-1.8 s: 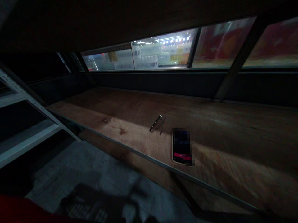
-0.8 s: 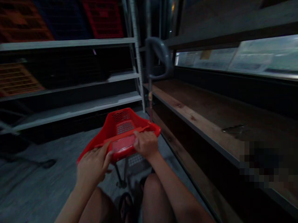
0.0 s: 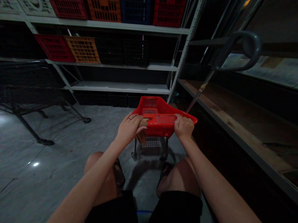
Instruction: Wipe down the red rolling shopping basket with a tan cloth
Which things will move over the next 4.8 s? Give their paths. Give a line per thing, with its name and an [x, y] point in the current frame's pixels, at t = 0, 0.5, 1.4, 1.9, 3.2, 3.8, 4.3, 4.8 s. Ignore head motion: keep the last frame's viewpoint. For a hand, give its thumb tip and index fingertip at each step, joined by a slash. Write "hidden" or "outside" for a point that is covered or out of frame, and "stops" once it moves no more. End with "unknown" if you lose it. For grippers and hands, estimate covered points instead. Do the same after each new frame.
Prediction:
red plastic shopping cart: [156, 118] [146, 116] [147, 119] [148, 121] [145, 118] [147, 119] [151, 120] [160, 123]
tan cloth: [142, 129] [151, 123] [112, 117] [135, 127] [153, 131] [166, 140] [161, 141] [150, 142]
left hand: [145, 127]/[145, 118] [152, 122]/[155, 119] [125, 118]/[129, 114] [125, 118]/[128, 116] [136, 118]/[139, 115] [135, 120]/[139, 116] [148, 132]/[148, 125] [146, 139]/[143, 144]
right hand: [178, 118]/[176, 114] [157, 124]/[159, 125] [160, 124]/[160, 129] [163, 127]/[162, 130] [155, 131]/[149, 121] [172, 128]/[164, 117] [167, 134]/[160, 125] [148, 141]/[145, 134]

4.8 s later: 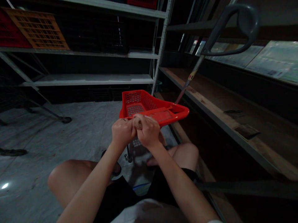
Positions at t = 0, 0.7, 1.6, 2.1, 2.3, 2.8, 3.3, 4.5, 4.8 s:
red plastic shopping cart: [147, 110] [143, 113] [141, 116] [142, 118] [141, 120] [139, 120] [144, 117] [144, 119] [146, 116]
tan cloth: [140, 124] [152, 130] [178, 105] [166, 130] [162, 133] [148, 142] [159, 137] [131, 120] [144, 131]
left hand: [135, 121]/[134, 128] [142, 132]/[143, 133] [125, 124]/[132, 134] [126, 127]/[133, 137] [127, 133]/[136, 141] [139, 136]/[146, 142] [155, 126]/[161, 128] [129, 117]/[133, 120] [157, 141]/[164, 136]
right hand: [137, 123]/[134, 117] [151, 124]/[150, 123] [181, 89]/[180, 81] [161, 134]/[157, 123] [160, 133]/[155, 128] [156, 143]/[149, 141] [166, 136]/[157, 130] [161, 135]/[160, 144] [173, 133]/[171, 140]

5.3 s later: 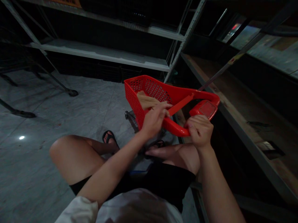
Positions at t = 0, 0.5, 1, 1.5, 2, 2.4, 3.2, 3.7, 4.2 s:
red plastic shopping cart: [163, 100] [162, 99] [158, 101] [150, 101] [147, 104] [145, 103] [142, 99] [143, 95] [145, 93]
tan cloth: [148, 102] [154, 102] [158, 112] [167, 111] [106, 103] [123, 105] [164, 109] [149, 110] [143, 113]
left hand: [164, 110]/[171, 106] [152, 100]/[154, 104] [153, 110]/[156, 106] [167, 113]/[168, 111] [104, 105]/[108, 100] [169, 117]/[171, 112] [176, 121]/[176, 116] [160, 109]/[151, 98] [151, 112]/[147, 104]
right hand: [188, 122]/[186, 131] [196, 115]/[193, 125] [191, 118]/[192, 130] [189, 110]/[190, 122] [192, 109]/[195, 121] [191, 108]/[197, 119] [182, 103]/[180, 113] [182, 101]/[180, 110] [180, 96]/[179, 103]

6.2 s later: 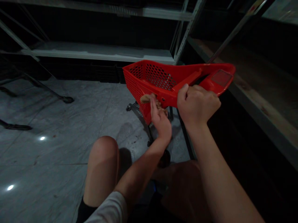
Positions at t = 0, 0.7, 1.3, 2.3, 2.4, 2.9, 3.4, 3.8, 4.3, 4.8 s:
red plastic shopping cart: [165, 84] [158, 104] [165, 120] [164, 128] [163, 128] [163, 129] [143, 127] [141, 129] [131, 118] [134, 113]
tan cloth: hidden [187, 127] [194, 135] [189, 125] [190, 110] [188, 91] [187, 144] [120, 137] [130, 134] [144, 131]
right hand: [186, 86]/[183, 95] [218, 130]/[208, 143] [250, 152]/[240, 167] [244, 158]/[233, 171] [245, 159]/[233, 171] [247, 160]/[233, 172] [226, 147]/[218, 157] [183, 151]/[180, 146] [156, 127]/[163, 119] [153, 131]/[154, 116]

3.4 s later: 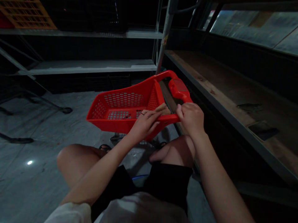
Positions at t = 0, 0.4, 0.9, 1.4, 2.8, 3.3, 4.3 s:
red plastic shopping cart: [137, 107] [136, 108] [129, 106] [131, 100] [141, 96] [141, 94] [142, 101]
tan cloth: [162, 110] [123, 121] [130, 117] [139, 114] [146, 117] [127, 126] [142, 124]
left hand: [157, 122]/[161, 114] [123, 121]/[124, 117] [131, 116]/[130, 116] [120, 110]/[127, 108] [134, 114]/[134, 119] [123, 121]/[123, 123] [122, 131]/[123, 130]
right hand: [178, 106]/[179, 115] [160, 114]/[160, 114] [145, 108]/[150, 104] [145, 112]/[144, 103] [146, 116]/[149, 115] [123, 129]/[126, 125] [139, 125]/[142, 123]

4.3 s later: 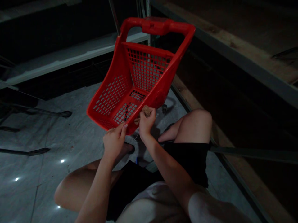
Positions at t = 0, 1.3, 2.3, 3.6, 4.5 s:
red plastic shopping cart: [137, 84] [101, 85] [103, 95] [80, 98] [84, 95]
tan cloth: [145, 113] [118, 116] [134, 77] [109, 120] [105, 142]
left hand: [124, 126]/[125, 124] [109, 121]/[108, 121] [99, 140]/[100, 137] [92, 135]/[92, 133] [91, 137]/[94, 136]
right hand: [142, 114]/[145, 111] [118, 116]/[116, 112] [134, 76]/[133, 74] [105, 125]/[107, 119] [105, 142]/[101, 137]

